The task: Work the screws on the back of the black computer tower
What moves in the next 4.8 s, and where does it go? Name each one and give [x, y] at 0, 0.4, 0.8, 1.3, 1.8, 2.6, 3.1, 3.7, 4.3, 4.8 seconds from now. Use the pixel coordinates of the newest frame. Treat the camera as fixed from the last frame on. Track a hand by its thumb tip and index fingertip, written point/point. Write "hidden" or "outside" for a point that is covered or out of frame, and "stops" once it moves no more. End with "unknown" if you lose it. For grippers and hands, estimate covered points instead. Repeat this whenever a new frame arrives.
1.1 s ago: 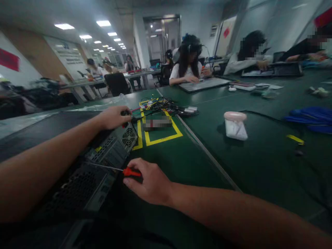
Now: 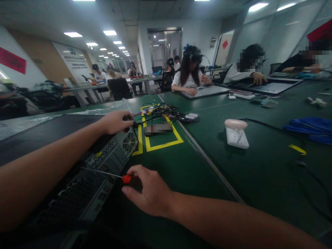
right hand: [121, 190]/[124, 176] [124, 187]/[125, 179] [124, 185]/[124, 179] [124, 186]/[125, 178] [124, 182]/[124, 178] [123, 183]/[126, 177] [124, 185]/[126, 175] [123, 184]/[125, 178] [121, 188]/[124, 173] [123, 184]/[125, 177]

